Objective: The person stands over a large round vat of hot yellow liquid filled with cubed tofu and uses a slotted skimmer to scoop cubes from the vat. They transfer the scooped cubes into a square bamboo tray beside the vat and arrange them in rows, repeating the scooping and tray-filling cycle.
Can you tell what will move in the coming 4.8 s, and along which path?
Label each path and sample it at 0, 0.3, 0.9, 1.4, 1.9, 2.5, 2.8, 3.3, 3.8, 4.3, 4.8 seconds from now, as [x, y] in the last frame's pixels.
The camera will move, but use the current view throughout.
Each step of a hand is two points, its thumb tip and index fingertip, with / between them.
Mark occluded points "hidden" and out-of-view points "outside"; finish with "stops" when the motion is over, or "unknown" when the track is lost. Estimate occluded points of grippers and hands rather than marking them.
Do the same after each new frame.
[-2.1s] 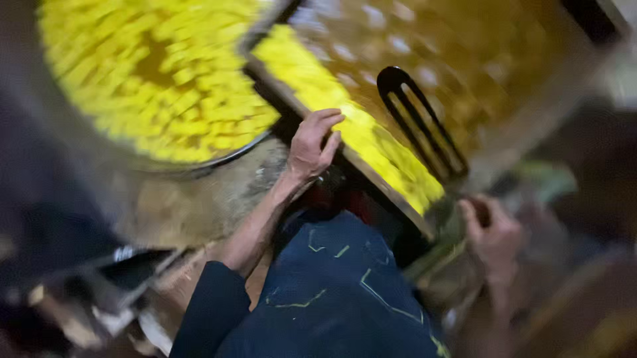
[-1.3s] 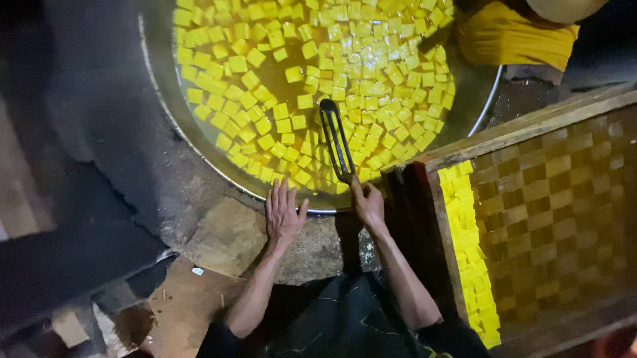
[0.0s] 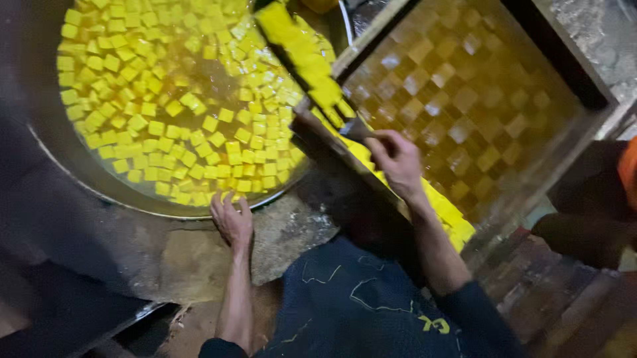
black slotted skimmer: [320, 89] [402, 121] [402, 102] [235, 126] [224, 90] [209, 89] [216, 111] [176, 73] [245, 111] [232, 73] [236, 79]
row of yellow tofu cubes: [301, 56] [386, 96] [367, 105] stops
three yellow tofu cubes: hidden hidden hidden hidden hidden [212, 73] [216, 97] [171, 56] [255, 110] [240, 67] [241, 73]
left hand: [243, 195]/[232, 189] [274, 170]/[264, 160] [262, 192]/[251, 185] [232, 186]/[221, 181] [239, 191]/[227, 183] [241, 192]/[232, 188] [243, 193]/[234, 188] [243, 194]/[235, 189] stops
right hand: [371, 143]/[369, 139] [430, 163]/[431, 161] [415, 154]/[425, 146] [255, 144]/[263, 156] [228, 104]/[243, 116] [221, 113]/[231, 121] [230, 127]/[242, 137] [188, 86]/[203, 99] [252, 136]/[257, 148] [238, 95]/[250, 104] [243, 103]/[255, 112]

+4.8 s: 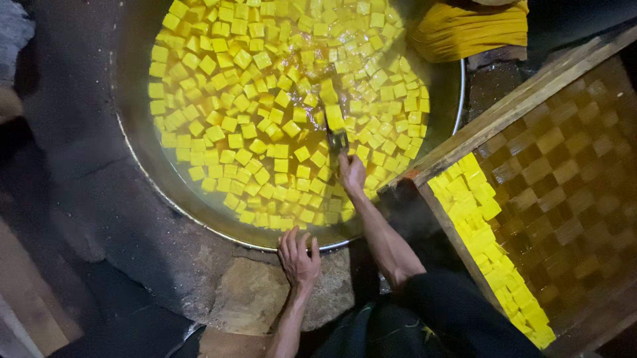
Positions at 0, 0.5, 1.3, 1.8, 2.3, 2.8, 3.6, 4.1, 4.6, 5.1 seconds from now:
black slotted skimmer: [333, 117] [330, 154] [325, 138] [307, 102] [333, 120] [547, 264] [572, 333] [367, 191] [341, 180] [305, 156]
three yellow tofu cubes: [331, 105] [331, 148] [323, 130] [302, 88] [307, 79] [538, 242] [514, 238] stops
left hand: [315, 238]/[307, 231] [316, 238]/[308, 232] [316, 238]/[309, 232] [312, 237]/[307, 231] [310, 235]/[299, 230] [347, 239]/[344, 232] [478, 231]/[511, 224] [320, 227]/[311, 213] [319, 229]/[302, 216] [319, 230]/[304, 219]
right hand: [335, 144]/[342, 152] [337, 174]/[342, 182] [335, 160]/[343, 162] [317, 121]/[325, 130] [374, 188]/[369, 182] [570, 328]/[575, 321] outside [406, 239]/[397, 240] [351, 194]/[363, 197] [307, 166]/[319, 162]

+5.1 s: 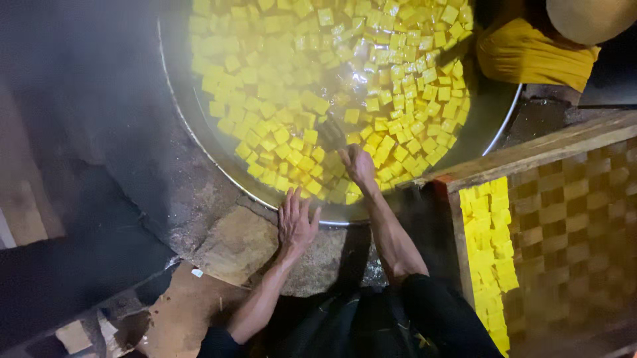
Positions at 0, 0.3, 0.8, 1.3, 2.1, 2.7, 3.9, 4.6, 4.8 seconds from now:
black slotted skimmer: [331, 129] [322, 109] [320, 78] [359, 110] [448, 150] [526, 357] [362, 154] [412, 85] [505, 186]
row of yellow tofu cubes: hidden [314, 91] [315, 51] [361, 98] [438, 102] [486, 303] [508, 322] stops
single yellow tofu cube: hidden hidden hidden hidden hidden hidden hidden [438, 20] [539, 135]
left hand: [323, 206]/[311, 191] [322, 207]/[313, 194] [319, 209]/[310, 194] [319, 211]/[310, 199] [308, 210]/[300, 208] [446, 261]/[449, 253] [326, 213]/[313, 191] [317, 215]/[305, 201] [317, 217]/[308, 204]
right hand: [331, 140]/[343, 141] [323, 133]/[327, 139] [321, 114]/[326, 114] [359, 125]/[361, 136] [455, 231]/[455, 223] outside [368, 184]/[364, 194] [405, 164]/[401, 158] [502, 268]/[494, 261]

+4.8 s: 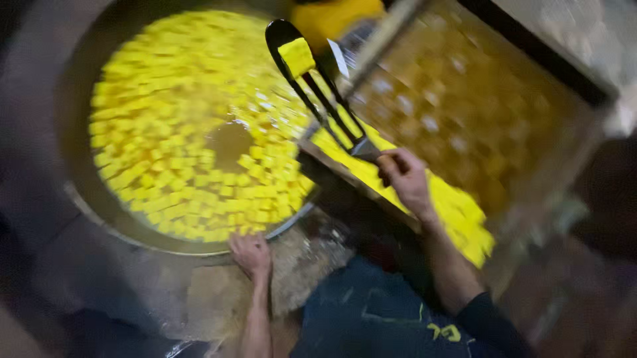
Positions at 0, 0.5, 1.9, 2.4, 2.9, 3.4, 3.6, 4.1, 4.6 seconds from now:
black slotted skimmer: [326, 102] [537, 256] [241, 156] [258, 129] [234, 109] [212, 83] [226, 108] [235, 159] [221, 122]
single yellow tofu cube: [297, 57] [510, 214] [483, 213] [483, 213] hidden hidden hidden hidden hidden
row of yellow tofu cubes: hidden hidden hidden hidden hidden [211, 69] [221, 91] [235, 154] [223, 118]
left hand: [261, 230]/[249, 226] [361, 190]/[360, 179] [258, 216]/[243, 211] [265, 224]/[252, 219] [268, 228]/[258, 224] [267, 228]/[259, 226] [267, 228]/[258, 225] [266, 226]/[252, 222] [267, 229]/[259, 226]
right hand: [382, 157]/[378, 157] [583, 309]/[597, 307] [259, 171]/[269, 186] [259, 141]/[276, 147] [240, 122]/[251, 137] [218, 101]/[229, 113] [237, 136]/[245, 143] [235, 168]/[246, 176] [226, 138]/[236, 144]

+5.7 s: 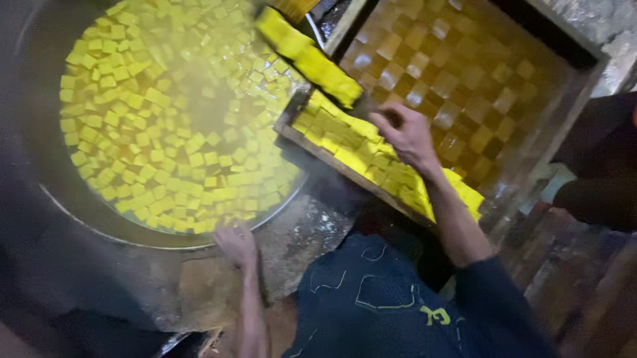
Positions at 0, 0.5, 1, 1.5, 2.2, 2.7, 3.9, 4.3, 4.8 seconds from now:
black slotted skimmer: [326, 76] [393, 88] [376, 71] [233, 153] [186, 123] [231, 139] [310, 95] [455, 139] [449, 151]
row of yellow tofu cubes: [310, 59] [354, 90] stops
row of yellow tofu cubes: hidden hidden hidden hidden [173, 107] [229, 136] [290, 74] [445, 126] [419, 134]
left hand: [240, 219]/[236, 221] [278, 161]/[273, 156] [264, 183]/[255, 176] [241, 197]/[224, 195] [248, 203]/[236, 201] [253, 207]/[243, 203] [242, 211]/[233, 210] [266, 177]/[261, 172] [286, 183]/[282, 178]
right hand: [375, 118]/[376, 117] [414, 137]/[424, 134] [402, 138]/[407, 129] [249, 163]/[265, 167] [204, 143]/[214, 148] [242, 156]/[251, 165] [370, 141]/[370, 139] [497, 182]/[506, 173] [481, 192]/[491, 184]

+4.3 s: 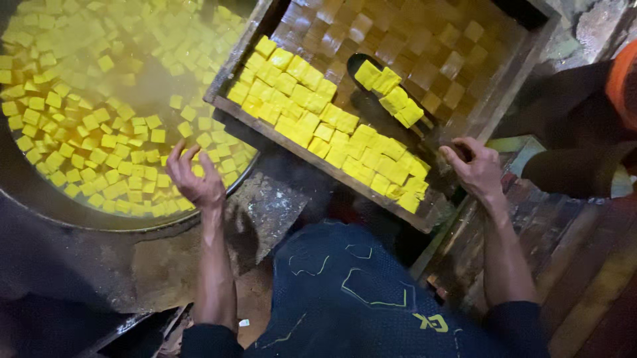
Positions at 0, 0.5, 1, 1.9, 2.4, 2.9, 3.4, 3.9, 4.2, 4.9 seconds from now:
black slotted skimmer: [403, 107] [397, 121] [170, 129] [123, 83] [140, 114] [137, 80] [138, 84] [145, 67] [76, 36] [441, 147]
row of yellow tofu cubes: [389, 93] [357, 105] stops
row of yellow tofu cubes: hidden hidden hidden [104, 79] [116, 95] [132, 65] [134, 67] [147, 60] [73, 24] [430, 135]
left hand: [203, 153]/[196, 148] [226, 159]/[221, 155] [190, 178]/[170, 177] [201, 185]/[194, 184] [205, 187]/[199, 187] [208, 190]/[202, 189] [210, 193]/[204, 193] [205, 192]/[199, 191] [200, 189]/[191, 189] [197, 180]/[193, 174]
right hand: [444, 150]/[455, 141] [429, 161]/[438, 153] [214, 148]/[224, 151] [147, 98]/[162, 91] [157, 127]/[174, 133] [146, 97]/[166, 102] [158, 109]/[167, 118] [153, 86]/[171, 87] [132, 85]/[137, 87] [482, 193]/[491, 184]

